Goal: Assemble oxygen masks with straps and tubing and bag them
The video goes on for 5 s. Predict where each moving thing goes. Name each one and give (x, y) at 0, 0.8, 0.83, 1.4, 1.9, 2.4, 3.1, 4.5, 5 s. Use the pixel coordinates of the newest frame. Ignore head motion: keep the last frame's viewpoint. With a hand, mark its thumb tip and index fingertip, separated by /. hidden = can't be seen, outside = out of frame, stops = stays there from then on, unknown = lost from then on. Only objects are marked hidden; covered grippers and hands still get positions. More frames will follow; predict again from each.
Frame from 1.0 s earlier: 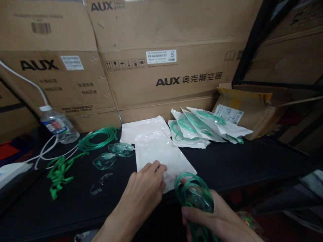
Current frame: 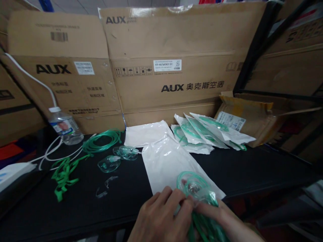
white and clear packaging pouch: (177, 171) (169, 167) (169, 167) (171, 165) (175, 168) (189, 178) (161, 156) (216, 126) (216, 126)
assembled mask with coiled green tubing: (198, 199) (193, 198) (192, 198) (178, 181) (175, 170) (177, 162) (151, 141) hidden hidden
left hand: (187, 202)/(191, 203) (182, 188)/(188, 189) (183, 187)/(189, 186) (190, 195)/(195, 195) (193, 193)/(197, 186) (171, 201)/(166, 184) (151, 147)/(150, 142) (186, 134)/(183, 138) (190, 139)/(191, 142)
right hand: (189, 203)/(185, 197) (198, 201)/(192, 196) (196, 201)/(191, 195) (188, 182)/(182, 179) (188, 190)/(176, 179) (184, 169)/(179, 158) (205, 189)/(192, 186) (199, 139)/(200, 133) (210, 141)/(206, 135)

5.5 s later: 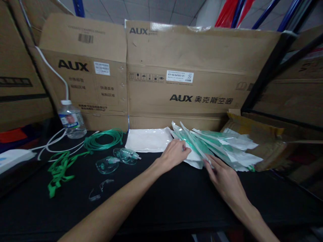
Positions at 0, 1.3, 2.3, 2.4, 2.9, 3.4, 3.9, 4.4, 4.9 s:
pouch packed with green mask: (229, 151) (228, 151) (222, 156) stops
pouch packed with green mask: (201, 147) (211, 146) (204, 149) stops
left hand: (190, 148)/(186, 149) (184, 142)/(175, 133) (161, 200)/(167, 198) (158, 194)/(165, 193) (171, 146)/(168, 140) (171, 150)/(169, 144) (173, 142)/(172, 138) (173, 139)/(172, 136) (179, 169)/(183, 165)
right hand: (204, 162)/(201, 154) (212, 154)/(214, 147) (146, 146)/(145, 138) (148, 150)/(145, 140) unknown

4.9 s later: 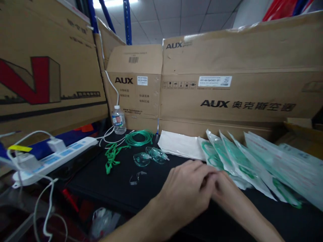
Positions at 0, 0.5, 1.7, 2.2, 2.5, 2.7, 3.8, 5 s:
clear green oxygen mask: (157, 155) (157, 155) (167, 155) (166, 157) (174, 166) (193, 188) (197, 191) (198, 192)
left hand: (214, 177)/(218, 174) (148, 161)/(149, 147) (152, 159)/(156, 150) (140, 156)/(146, 153) (140, 167)/(143, 161) (139, 183)/(143, 171) (136, 181)/(138, 176) (141, 182)/(145, 168)
right hand: (204, 177)/(197, 183) (158, 159)/(158, 151) (166, 159)/(166, 154) (162, 155)/(167, 156) (173, 164)/(176, 164) (196, 187)/(194, 183) (200, 193)/(196, 188) (200, 195)/(198, 189)

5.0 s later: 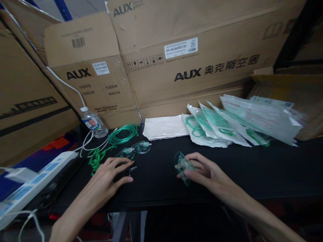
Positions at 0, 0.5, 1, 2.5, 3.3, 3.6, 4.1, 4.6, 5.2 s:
clear green oxygen mask: (183, 168) (185, 171) (183, 177) (184, 180) (180, 176) (181, 175) (180, 173) (178, 170) (177, 172)
metal nose clip: (132, 171) (148, 164) (169, 173) (172, 178) (170, 174) (169, 170) (171, 159) (173, 161) (174, 163)
left hand: (131, 177)/(134, 163) (150, 171)/(151, 162) (169, 177)/(171, 169) (174, 186)/(177, 171) (170, 180)/(175, 172) (169, 172)/(172, 166) (171, 163)/(172, 157) (174, 166)/(171, 159) (173, 164)/(172, 160)
right hand: (184, 171)/(183, 164) (183, 175)/(181, 165) (183, 185)/(180, 178) (182, 188)/(177, 183) (181, 185)/(175, 177) (180, 185)/(174, 171) (180, 188)/(173, 166) (178, 172)/(182, 167) (180, 169)/(172, 170)

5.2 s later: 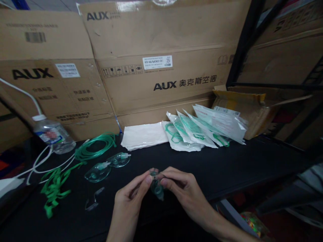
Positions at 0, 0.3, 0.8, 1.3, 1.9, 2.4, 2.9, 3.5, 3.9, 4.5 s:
clear green oxygen mask: (157, 184) (157, 184) (158, 184) (158, 184) (163, 192) (162, 186) (158, 178) (161, 183) (160, 190) (158, 191)
metal nose clip: (154, 174) (155, 175) (157, 177) (157, 179) (160, 180) (153, 181) (149, 179) (153, 183) (151, 188) hidden
left hand: (153, 176)/(153, 170) (154, 179)/(152, 173) (155, 181)/(155, 175) (157, 181)/(155, 176) (154, 183)/(152, 169) (153, 178)/(156, 188) (151, 185)/(147, 168) (150, 190)/(151, 173) (148, 188)/(153, 185) (68, 174)/(65, 169)
right hand: (159, 181)/(152, 183) (159, 179)/(155, 184) (161, 182)/(152, 182) (161, 184)/(153, 184) (163, 183)/(158, 194) (164, 165)/(156, 165) (159, 189)/(156, 172) (163, 183)/(157, 176) (161, 183)/(159, 189) (158, 187)/(152, 189)

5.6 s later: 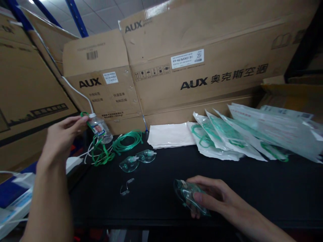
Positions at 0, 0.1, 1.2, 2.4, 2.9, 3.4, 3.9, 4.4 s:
clear green oxygen mask: (190, 197) (189, 197) (204, 171) (199, 168) stops
green elastic strap: (93, 130) (91, 128) (107, 79) (174, 163) stops
bunch of green elastic straps: (102, 155) (104, 154) (108, 159) stops
left hand: (89, 117)/(85, 118) (86, 114)/(84, 116) (87, 32)/(83, 16) (190, 167)/(195, 166) (193, 171)/(199, 178) (194, 174)/(200, 177) (193, 172)/(198, 182) (193, 173)/(197, 179)
right hand: (190, 194)/(182, 194) (191, 194)/(182, 194) (213, 164)/(202, 171) (202, 169)/(193, 161) (204, 169)/(194, 160) (203, 168)/(194, 160) (202, 171)/(196, 161) (202, 171)/(196, 160)

